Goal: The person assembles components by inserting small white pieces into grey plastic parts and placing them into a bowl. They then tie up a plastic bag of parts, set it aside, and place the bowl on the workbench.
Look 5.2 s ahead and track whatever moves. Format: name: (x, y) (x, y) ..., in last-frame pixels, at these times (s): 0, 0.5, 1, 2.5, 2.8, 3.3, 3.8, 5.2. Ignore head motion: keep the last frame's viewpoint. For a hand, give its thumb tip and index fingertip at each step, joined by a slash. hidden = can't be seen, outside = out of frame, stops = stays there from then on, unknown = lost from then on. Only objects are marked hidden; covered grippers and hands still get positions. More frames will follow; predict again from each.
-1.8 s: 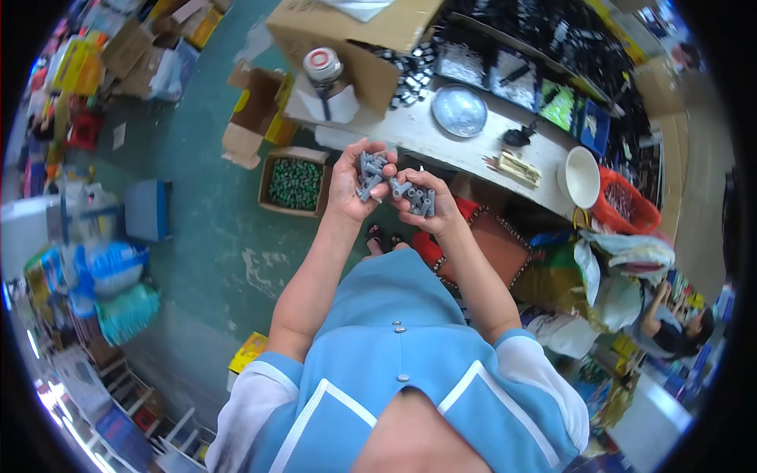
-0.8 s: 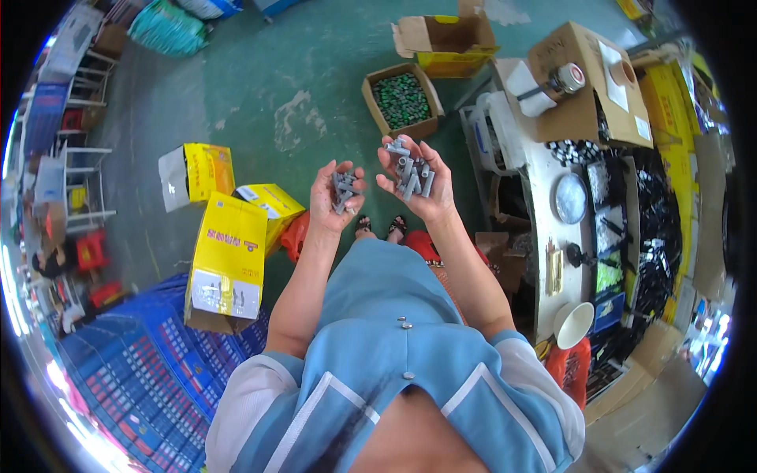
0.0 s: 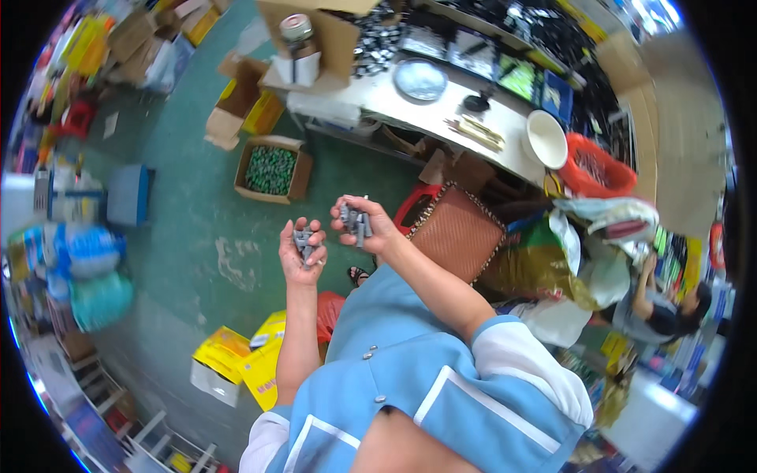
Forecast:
handful of grey plastic parts: (303, 246) (394, 176) (413, 130) (500, 122) hidden hidden hidden hidden
handful of grey plastic parts: (356, 222) (464, 187) (461, 115) (520, 135) (517, 135) (522, 126) (513, 127) (521, 126)
grey plastic part: hidden hidden hidden hidden hidden hidden (498, 114) (523, 117)
left hand: (287, 222)/(301, 219) (397, 155)/(403, 157) (423, 120)/(427, 122) (512, 115)/(507, 118) (502, 125)/(500, 122) (518, 132)/(521, 127) (500, 120)/(499, 114) (522, 109)/(524, 114)
right hand: (351, 197)/(343, 205) (469, 167)/(463, 168) (465, 100)/(463, 102) (533, 131)/(522, 125) (530, 134)/(519, 127) (535, 124)/(520, 118) (529, 129)/(516, 122) (570, 124)/(569, 121)

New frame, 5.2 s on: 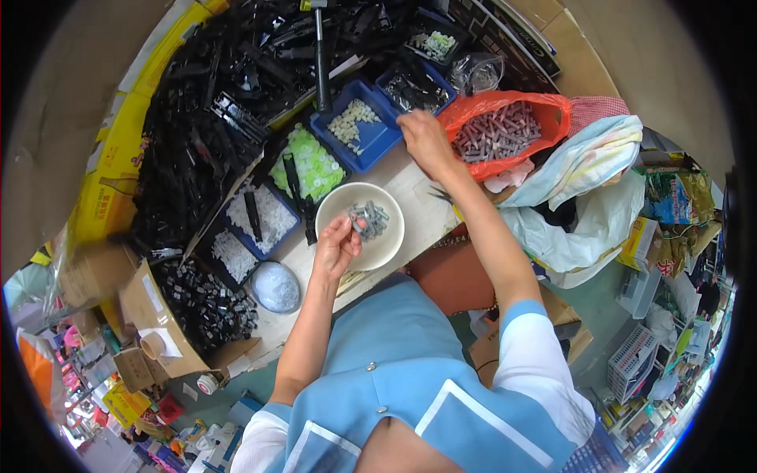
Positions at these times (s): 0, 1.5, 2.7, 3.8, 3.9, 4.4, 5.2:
grey plastic part: (357, 225) (362, 227) (362, 229) (375, 235) stops
left hand: (347, 220)/(355, 217) (354, 224)/(362, 220) (354, 225)/(361, 221) (368, 231)/(376, 225) (368, 232)/(377, 226) stops
right hand: (406, 126)/(401, 121) (427, 51)/(429, 45) (433, 52)/(435, 49) (418, 206)/(422, 201) (420, 207)/(423, 202) (417, 206)/(418, 205) (417, 197)/(418, 198)

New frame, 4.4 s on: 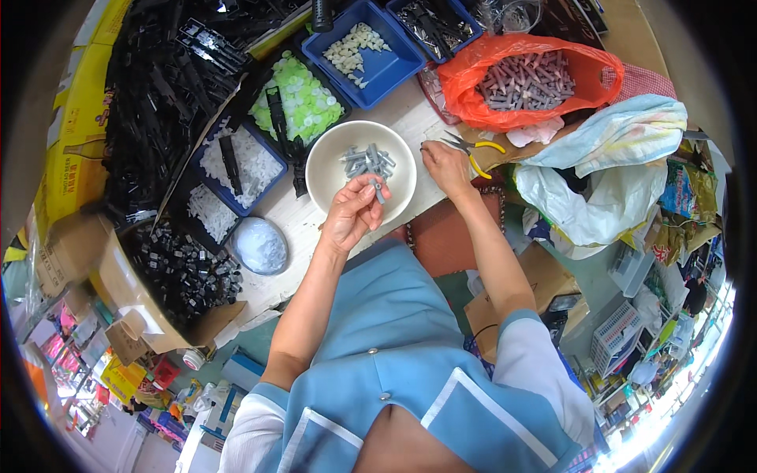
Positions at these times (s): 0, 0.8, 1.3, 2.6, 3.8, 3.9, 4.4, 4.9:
grey plastic part: (378, 190) (377, 191) (390, 180) (376, 186) (369, 190) (369, 190) (362, 191) (368, 191)
small white plastic tip: hidden hidden hidden hidden (394, 181) (393, 184) (384, 186) (374, 188)
left hand: (370, 187)/(380, 179) (370, 189)/(378, 178) (390, 187)/(390, 177) (371, 189)/(378, 171) (362, 191)/(372, 171) (361, 191)/(372, 172) (354, 192)/(363, 176) (361, 192)/(372, 182)
right hand: (426, 152)/(427, 151) (427, 142)/(428, 143) (402, 178)/(400, 178) (389, 195)/(391, 192) (407, 178)/(399, 169) (401, 184)/(394, 180) (391, 187)/(388, 179) (382, 192)/(384, 188)

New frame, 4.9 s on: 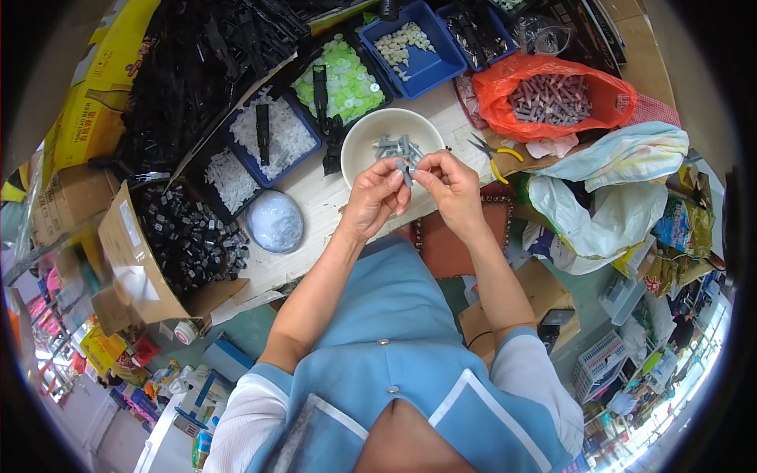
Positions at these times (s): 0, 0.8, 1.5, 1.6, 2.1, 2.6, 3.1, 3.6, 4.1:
grey plastic part: hidden hidden hidden hidden hidden (395, 145) (416, 135) stops
left hand: (398, 173)/(409, 165) (405, 174)/(413, 169) (379, 182)/(379, 176) (383, 184)/(382, 178) (400, 197)/(396, 197) (382, 166)/(382, 156) (385, 153)/(386, 146) (389, 158)/(392, 148) (398, 168)/(398, 153)
right hand: (419, 175)/(421, 171) (417, 174)/(426, 176) (402, 148)/(403, 145) (400, 148)/(400, 144) (392, 143)/(399, 141) (399, 145)/(399, 148) (415, 139)/(418, 146) (417, 142)/(420, 145) (422, 142)/(423, 145)

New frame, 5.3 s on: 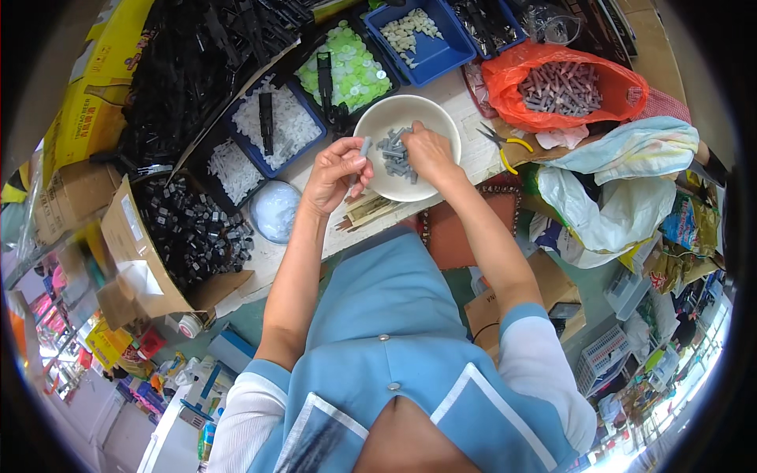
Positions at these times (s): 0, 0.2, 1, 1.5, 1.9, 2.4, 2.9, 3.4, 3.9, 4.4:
grey plastic part: (364, 148) (353, 156) (384, 149) (394, 167) (388, 160) (393, 159) (393, 157) (412, 156) (405, 144) (410, 143)
few grey plastic parts: (352, 183) (356, 180) (367, 180) (368, 179) (369, 178) (375, 178) (374, 178) (392, 178) stops
small white plastic tip: hidden hidden (417, 158) (398, 151) (383, 146) (386, 142) (388, 142) (409, 140) (399, 130) (403, 131)
left hand: (361, 159)/(366, 142) (355, 156)/(361, 148) (381, 152)/(389, 147) (405, 179)/(402, 172) (387, 156)/(391, 149) (386, 150)/(397, 145) (386, 154)/(398, 147) (408, 153)/(420, 147) (405, 144)/(408, 133) (410, 148)/(411, 133)
right hand: (414, 147)/(409, 145) (412, 146)/(409, 142) (422, 149)/(419, 153) (408, 163)/(417, 174) (473, 139)/(471, 135) (462, 140)/(462, 139) (469, 141)/(471, 140) (453, 147)/(448, 143) (428, 146)/(428, 138) (430, 143)/(431, 136)

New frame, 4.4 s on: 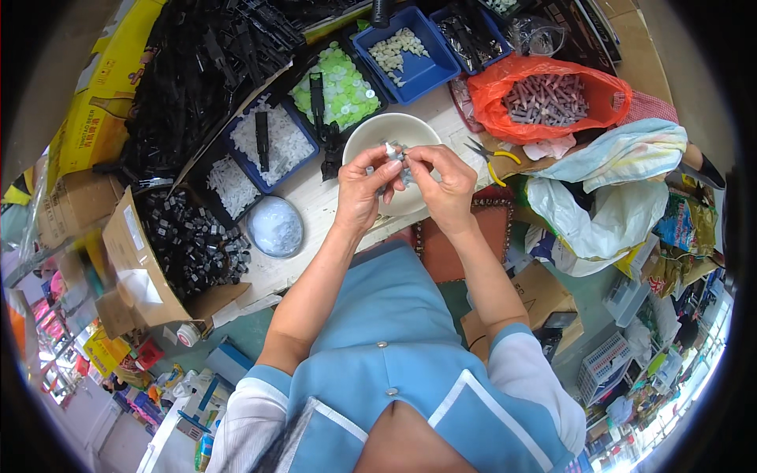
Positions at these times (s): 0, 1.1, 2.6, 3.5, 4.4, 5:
grey plastic part: (395, 160) (393, 136) (365, 131) (364, 128) (376, 145) (372, 162)
few grey plastic parts: (382, 188) (378, 158) (353, 148) (351, 145) (364, 172) (359, 188)
small white plastic tip: (389, 148) (387, 120) (359, 117) (359, 115) (370, 130) (364, 146)
left hand: (396, 164)/(397, 150) (382, 132)/(398, 124) (357, 128)/(369, 121) (355, 126)/(368, 119) (368, 144)/(381, 136) (365, 159)/(377, 152)
right hand: (414, 158)/(415, 152) (455, 84)/(454, 75) (502, 9)/(499, 8) (512, 4)/(511, 3) (409, 134)/(401, 126) (396, 158)/(391, 148)

